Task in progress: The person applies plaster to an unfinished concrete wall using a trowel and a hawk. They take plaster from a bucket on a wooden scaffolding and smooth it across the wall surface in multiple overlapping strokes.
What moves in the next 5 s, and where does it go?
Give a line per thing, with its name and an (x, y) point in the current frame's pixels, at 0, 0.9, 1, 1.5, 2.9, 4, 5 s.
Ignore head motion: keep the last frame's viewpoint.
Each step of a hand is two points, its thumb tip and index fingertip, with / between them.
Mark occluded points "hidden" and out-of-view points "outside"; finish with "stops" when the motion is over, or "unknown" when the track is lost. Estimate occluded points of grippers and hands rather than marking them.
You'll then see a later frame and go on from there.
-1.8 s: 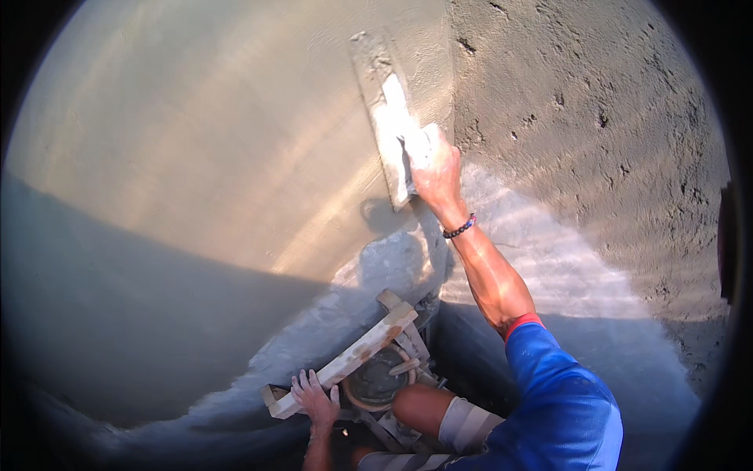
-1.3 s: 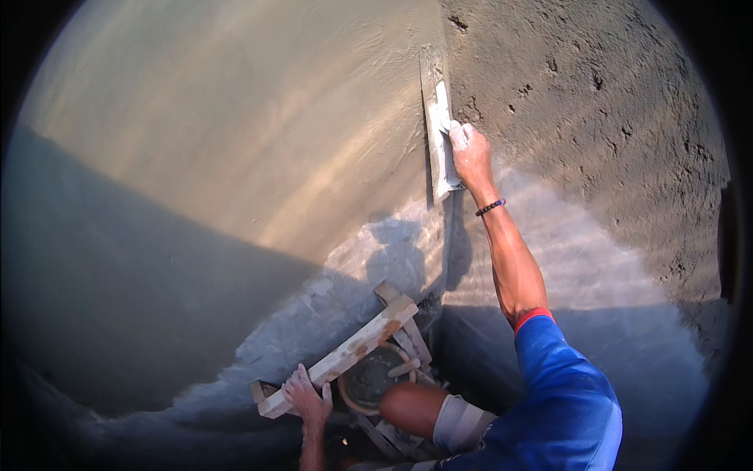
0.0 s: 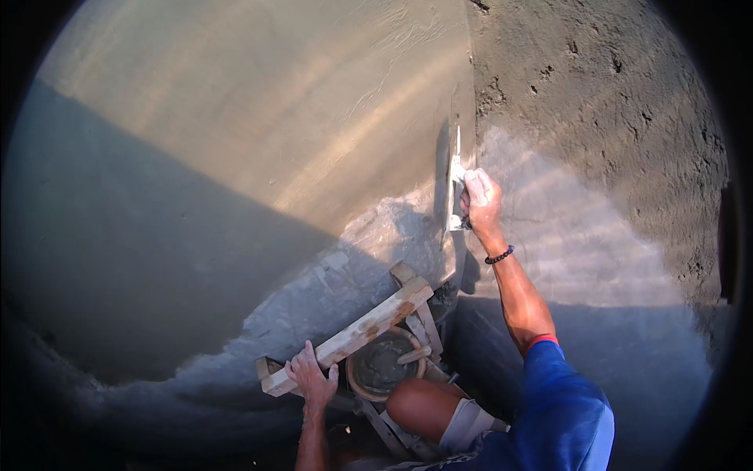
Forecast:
long metal plastering trowel: (455, 177) (472, 123) (470, 125) (298, 277) (315, 204) (185, 311) (171, 197)
left hand: (336, 368)/(306, 342) (340, 366)/(309, 342) (340, 368)/(309, 343) (336, 366)/(304, 343) (337, 363)/(308, 339) (327, 354)/(308, 343) (336, 357)/(307, 339)
right hand: (463, 177)/(458, 188) (484, 127)/(482, 139) (481, 129)/(478, 141) (334, 273)/(347, 274) (321, 208)/(315, 226) (204, 318)/(224, 321) (200, 205)/(208, 174)

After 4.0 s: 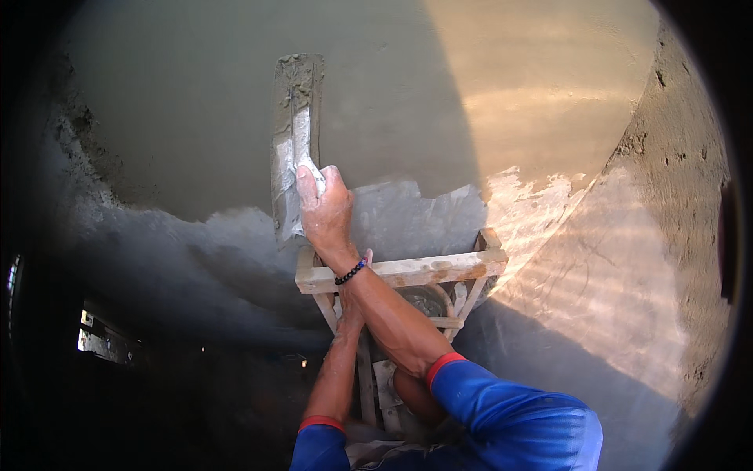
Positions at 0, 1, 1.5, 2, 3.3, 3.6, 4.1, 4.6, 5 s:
long metal plastering trowel: (295, 147) (385, 30) (430, 182) outside (438, 119) (387, 162) hidden (358, 212) outside
right hand: (316, 164)/(330, 180) (418, 54)/(447, 37) (448, 197)/(453, 188) outside (479, 153)/(492, 129) (409, 175)/(411, 162) outside (372, 225)/(376, 208) (425, 4)/outside

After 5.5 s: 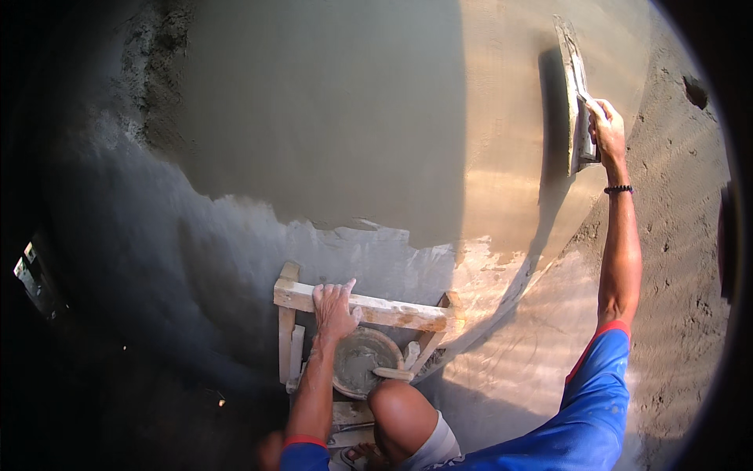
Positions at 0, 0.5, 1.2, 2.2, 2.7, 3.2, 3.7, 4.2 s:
long metal plastering trowel: (576, 100) (418, 279) (388, 207) (591, 159) (589, 202) (412, 199) (555, 208) (303, 220)
right hand: (587, 102)/(584, 110) (425, 281)/(435, 269) (380, 212)/(383, 202) (603, 156)/(599, 168) (602, 193)/(595, 199) (425, 214)/(440, 210) (563, 205)/(556, 215) (314, 216)/(332, 211)

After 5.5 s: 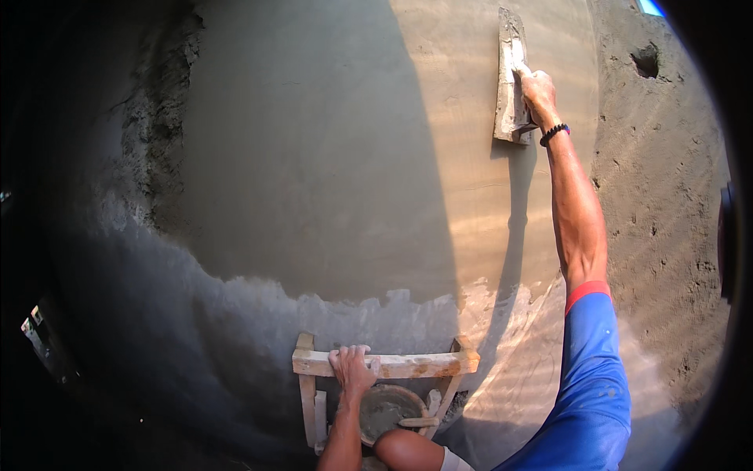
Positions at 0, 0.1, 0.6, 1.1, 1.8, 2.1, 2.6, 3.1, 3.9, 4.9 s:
long metal plastering trowel: (512, 78) (477, 88) (546, 124) (363, 231) (343, 268) (373, 104) (277, 232) (290, 92) (443, 102) (406, 325)
right hand: (505, 72)/(513, 87) (476, 80)/(489, 89) (545, 111)/(548, 124) (386, 227)/(403, 218) (342, 270)/(353, 262) (371, 102)/(395, 101) (280, 230)/(283, 226) (279, 82)/(298, 75) (440, 100)/(460, 102) (414, 322)/(426, 314)

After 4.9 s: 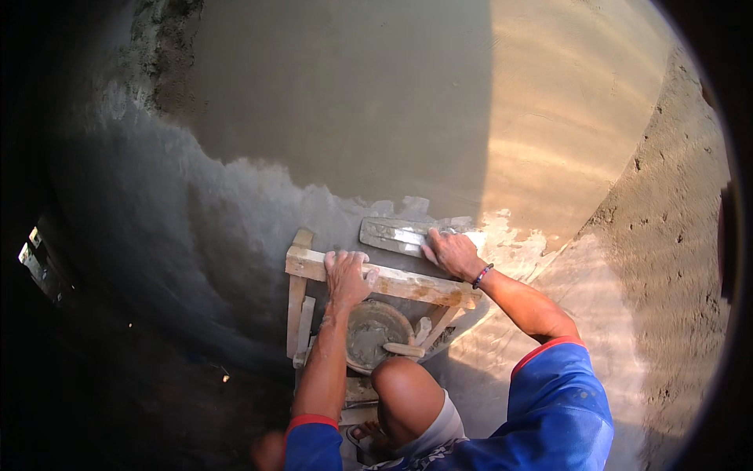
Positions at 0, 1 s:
long metal plastering trowel: (421, 240) (515, 200)
left hand: (375, 271)/(366, 260) (337, 260)/(329, 258)
right hand: (430, 240)/(444, 233) (510, 213)/(510, 219)

